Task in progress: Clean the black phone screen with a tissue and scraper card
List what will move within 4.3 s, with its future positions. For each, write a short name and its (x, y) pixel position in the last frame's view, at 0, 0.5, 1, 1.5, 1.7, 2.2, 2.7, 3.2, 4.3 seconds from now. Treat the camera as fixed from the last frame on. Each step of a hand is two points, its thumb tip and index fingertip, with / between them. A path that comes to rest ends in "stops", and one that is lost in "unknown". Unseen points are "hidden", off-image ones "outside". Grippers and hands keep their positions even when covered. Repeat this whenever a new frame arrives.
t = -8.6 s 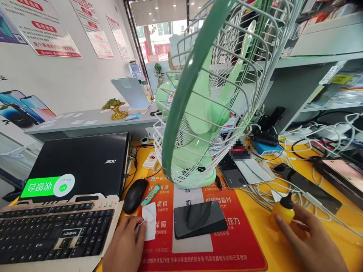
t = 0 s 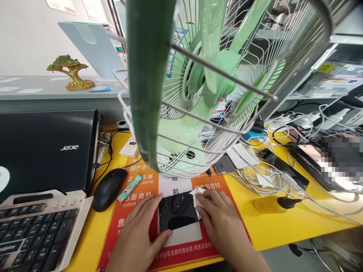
white tissue: (198, 199) (171, 203) (169, 199) (189, 199) (196, 202) (193, 198) (198, 200) (197, 191) (203, 187)
left hand: (161, 223)/(162, 197) (160, 222)/(157, 195) (160, 224)/(154, 191) (159, 223)/(159, 198) (161, 222)/(158, 198) (160, 222)/(157, 197) (160, 224)/(158, 197) (160, 224)/(155, 194) (159, 223)/(155, 191)
right hand: (202, 204)/(194, 198) (178, 206)/(174, 212) (174, 199)/(172, 204) (190, 205)/(188, 213) (197, 209)/(195, 217) (197, 200)/(196, 208) (197, 201)/(195, 209) (197, 192)/(196, 199) (203, 189)/(201, 195)

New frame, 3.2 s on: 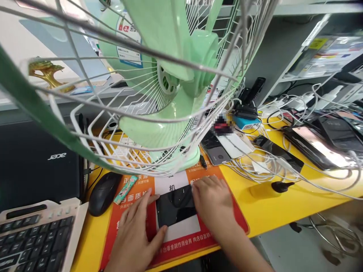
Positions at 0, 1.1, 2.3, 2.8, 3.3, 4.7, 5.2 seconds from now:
white tissue: (193, 186) (200, 181) (166, 193) (165, 194) (172, 199) (162, 196) (167, 201)
left hand: (159, 221)/(152, 193) (158, 221)/(150, 190) (158, 223)/(151, 191) (158, 225)/(154, 191) (159, 224)/(152, 190) (159, 225)/(153, 189) (158, 229)/(153, 189)
right hand: (194, 186)/(193, 194) (200, 183)/(198, 189) (165, 204)/(163, 204) (168, 204)/(164, 205) (174, 211)/(170, 213) (165, 206)/(161, 206) (171, 208)/(167, 212)

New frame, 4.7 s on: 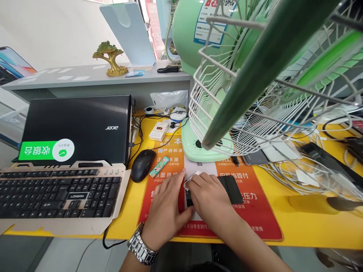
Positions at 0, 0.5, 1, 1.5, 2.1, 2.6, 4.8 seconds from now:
black smartphone: (214, 191) (213, 192) (214, 191) (213, 191) (211, 192) (212, 191) (208, 233)
white tissue: (191, 181) (195, 185) (199, 198) (208, 199) (247, 195) (235, 176) (235, 196)
left hand: (187, 205)/(185, 171) (186, 207)/(187, 172) (179, 204)/(188, 173) (178, 204)/(188, 173) (191, 202)/(189, 175) (190, 201)/(188, 173) outside/(220, 230)
right hand: (192, 190)/(189, 189) (200, 193)/(195, 195) (199, 211)/(195, 208) (202, 213)/(198, 207) (246, 203)/(238, 200) (239, 180)/(232, 180) (245, 204)/(232, 194)

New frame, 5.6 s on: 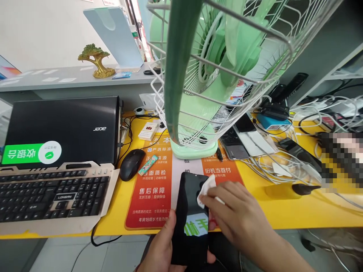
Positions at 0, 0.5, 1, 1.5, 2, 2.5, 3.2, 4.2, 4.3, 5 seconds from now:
black smartphone: (191, 219) (193, 216) (195, 219) (195, 220) (193, 210) (189, 207) (195, 219) (197, 206) (196, 204) (198, 209)
white tissue: (206, 190) (191, 206) (196, 187) (198, 181) (191, 208) (194, 233) (210, 195) (192, 219) (194, 227) (210, 227)
left hand: (174, 207)/(204, 223) (179, 207)/(188, 204) (182, 206)/(197, 209) (186, 206)/(202, 216) (183, 206)/(192, 207) (183, 200)/(204, 202) (183, 209)/(204, 216) (178, 202)/(196, 202) (181, 200)/(199, 198) (188, 200)/(203, 199)
right hand: (211, 208)/(200, 203) (189, 223)/(186, 222) (195, 205)/(189, 200) (197, 198)/(190, 192) (188, 221)/(184, 217) (195, 248)/(187, 244) (217, 200)/(207, 198) (189, 240)/(180, 234) (192, 247)/(184, 244) (216, 240)/(206, 242)

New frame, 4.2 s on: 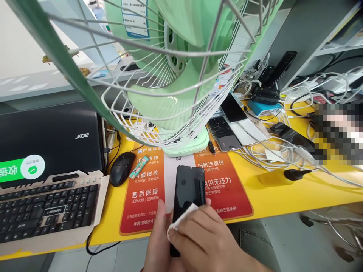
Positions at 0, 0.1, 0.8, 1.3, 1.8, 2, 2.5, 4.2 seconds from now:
black smartphone: (189, 204) (188, 202) (190, 207) (202, 219) (183, 197) (181, 195) (180, 187) hidden
white tissue: (181, 220) (184, 228) (203, 224) (215, 178) (225, 168) (226, 172) (226, 172) (217, 152)
left hand: (170, 202)/(188, 200) (172, 200)/(191, 195) (179, 199)/(196, 196) (186, 208)/(214, 224) (167, 198)/(177, 182) (169, 201)/(181, 186) (147, 240)/(139, 205) unknown
right hand: (177, 243)/(170, 237) (181, 250)/(175, 246) (207, 238)/(198, 241) (223, 179)/(218, 182) (212, 192)/(206, 175) (188, 218)/(188, 183) (198, 199)/(186, 178) (223, 157)/(218, 157)

